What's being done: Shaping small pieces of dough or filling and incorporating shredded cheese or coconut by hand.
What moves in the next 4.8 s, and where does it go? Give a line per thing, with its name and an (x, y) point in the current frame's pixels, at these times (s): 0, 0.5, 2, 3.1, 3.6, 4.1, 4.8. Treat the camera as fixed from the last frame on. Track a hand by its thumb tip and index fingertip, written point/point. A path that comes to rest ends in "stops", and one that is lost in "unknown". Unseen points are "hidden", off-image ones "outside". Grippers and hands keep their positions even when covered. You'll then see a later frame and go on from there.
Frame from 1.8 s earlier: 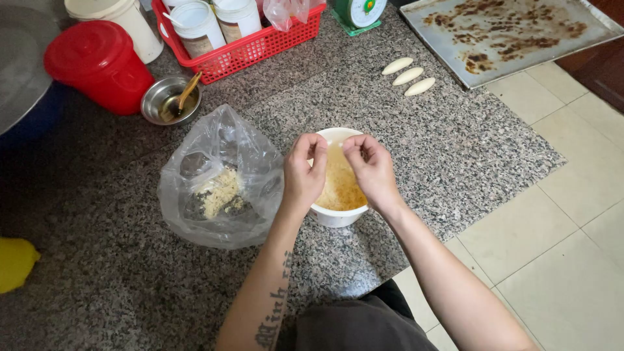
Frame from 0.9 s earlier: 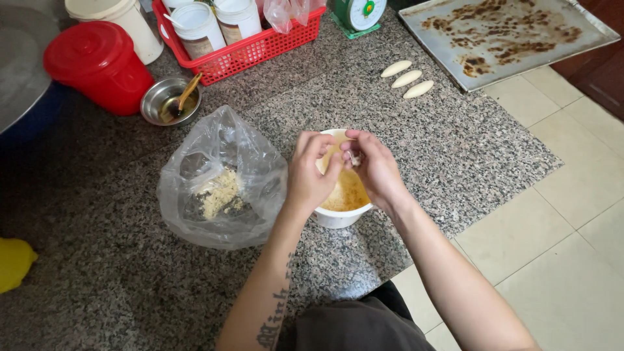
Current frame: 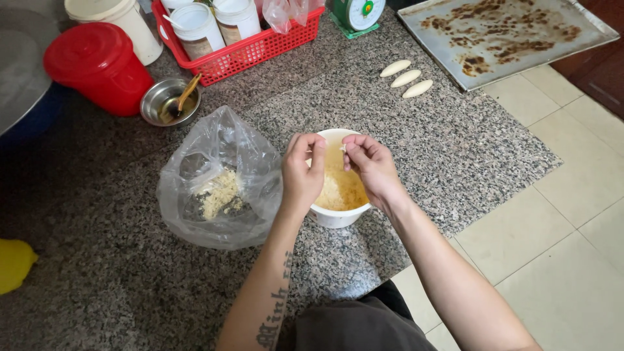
left hand: (319, 142)/(323, 144) (326, 144)/(326, 146) (330, 150)/(330, 151) (315, 142)/(317, 145) (320, 143)/(324, 151) (328, 149)/(327, 152) (321, 144)/(323, 144)

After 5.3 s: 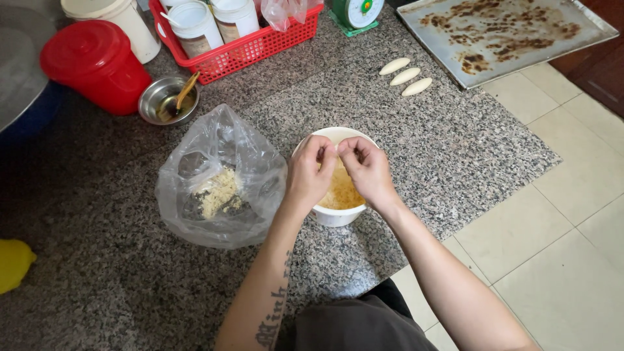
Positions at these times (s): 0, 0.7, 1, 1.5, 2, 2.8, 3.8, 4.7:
clump of shredded cheese: (336, 147) (341, 148) (342, 147) (338, 147) (340, 149) (352, 159) (340, 147) (344, 142)
left hand: (332, 149)/(330, 152) (329, 144)/(329, 148) (326, 143)/(327, 145) (319, 142)/(322, 143) (323, 144)/(327, 150) (329, 147)/(329, 146) (324, 144)/(327, 141) (321, 144)/(322, 147)
right hand: (343, 147)/(341, 152) (348, 147)/(342, 138) (350, 145)/(352, 130) (347, 144)/(346, 130) (350, 143)/(345, 131) (366, 132)/(345, 128) (345, 146)/(343, 135) (347, 141)/(344, 144)

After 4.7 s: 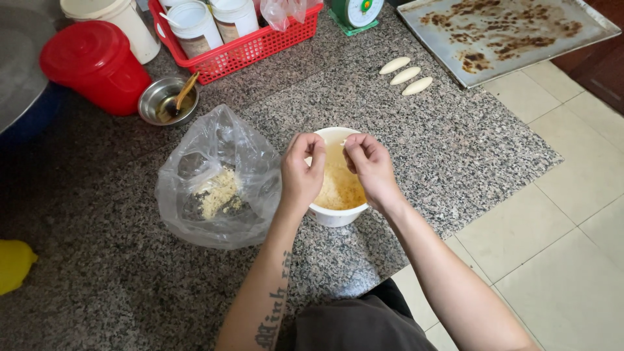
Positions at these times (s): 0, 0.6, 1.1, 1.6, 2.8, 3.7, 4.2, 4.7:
left hand: (321, 144)/(322, 147) (316, 142)/(319, 146) (333, 149)/(332, 152) (332, 146)/(330, 150) (333, 148)/(332, 153) (334, 148)/(335, 150) (335, 147)/(333, 149) (317, 143)/(319, 147)

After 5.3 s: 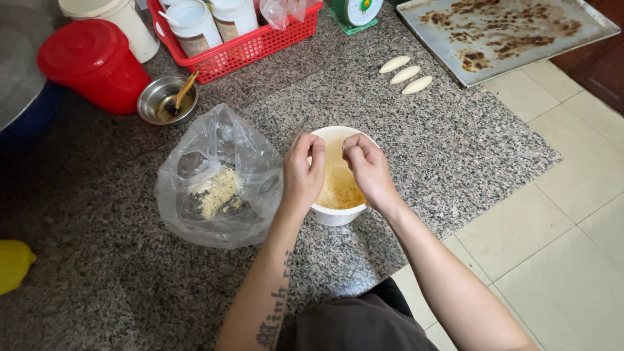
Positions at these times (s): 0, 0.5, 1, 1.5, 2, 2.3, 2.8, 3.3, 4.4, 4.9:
clump of shredded cheese: (344, 147) (351, 156) (338, 152) (341, 149) (348, 151) (332, 145) (339, 143) (351, 137) (339, 148) hidden
left hand: (319, 141)/(321, 148) (351, 163)/(346, 159) (331, 147)/(332, 149) (335, 150)/(331, 145) (312, 139)/(317, 139) (326, 141)/(330, 143) (334, 147)/(335, 149) (310, 141)/(313, 142) (333, 148)/(333, 150) (332, 150)/(332, 145)
right hand: (349, 145)/(341, 152) (380, 124)/(349, 126) (340, 150)/(338, 137) (345, 150)/(348, 129) (351, 146)/(353, 129) (335, 151)/(334, 147) (342, 146)/(340, 148) (356, 139)/(350, 142) (346, 150)/(343, 152) (377, 130)/(355, 127)

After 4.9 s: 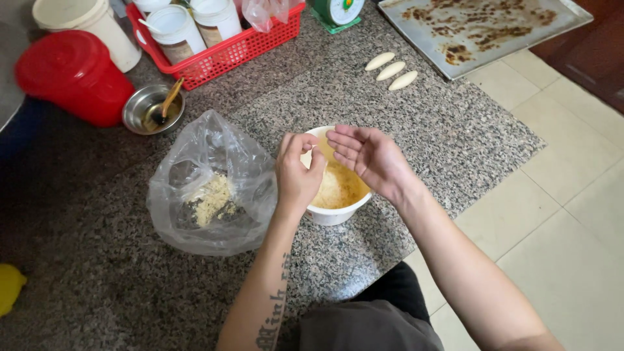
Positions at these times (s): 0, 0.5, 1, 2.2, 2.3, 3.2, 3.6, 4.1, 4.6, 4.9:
clump of shredded cheese: hidden hidden hidden hidden hidden (324, 145) (317, 138) (345, 137) (370, 134) (354, 135)
left hand: (316, 150)/(315, 146) (312, 147)/(318, 136) (321, 142)/(328, 135) (290, 153)/(291, 143) (294, 163)/(296, 150) (323, 163)/(315, 150) (311, 146)/(315, 136) (340, 141)/(348, 126) (362, 135)/(366, 116) (345, 125)/(347, 125)
right hand: (359, 128)/(337, 126) (339, 169)/(339, 165) (352, 210)/(345, 207) (411, 122)/(402, 116) (407, 116)/(399, 111) (349, 162)/(341, 142) (351, 144)/(343, 139) (356, 119)/(329, 131) (372, 118)/(355, 122) (355, 126)/(345, 128)

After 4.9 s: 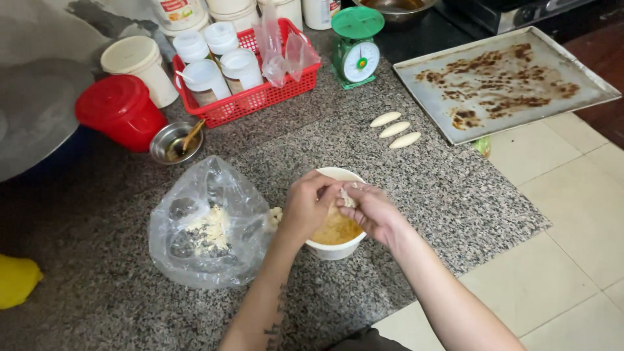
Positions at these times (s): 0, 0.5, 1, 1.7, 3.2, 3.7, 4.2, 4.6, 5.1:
clump of shredded cheese: (347, 198) (355, 191) (353, 190) (356, 181) (349, 194) (353, 190) (355, 189) stops
left hand: (337, 190)/(339, 190) (331, 186)/(336, 184) (332, 189)/(332, 191) (319, 181)/(323, 182) (338, 190)/(339, 190) (335, 188)/(336, 186) (332, 187)/(332, 188) (325, 186)/(325, 187) (323, 185)/(323, 184)
right hand: (350, 187)/(341, 187) (341, 191)/(339, 192) (337, 193)/(336, 191) (354, 179)/(347, 183) (342, 187)/(334, 174) (340, 186)/(338, 189) (345, 188)/(340, 186) (344, 182)/(341, 187) (347, 183)/(344, 182)

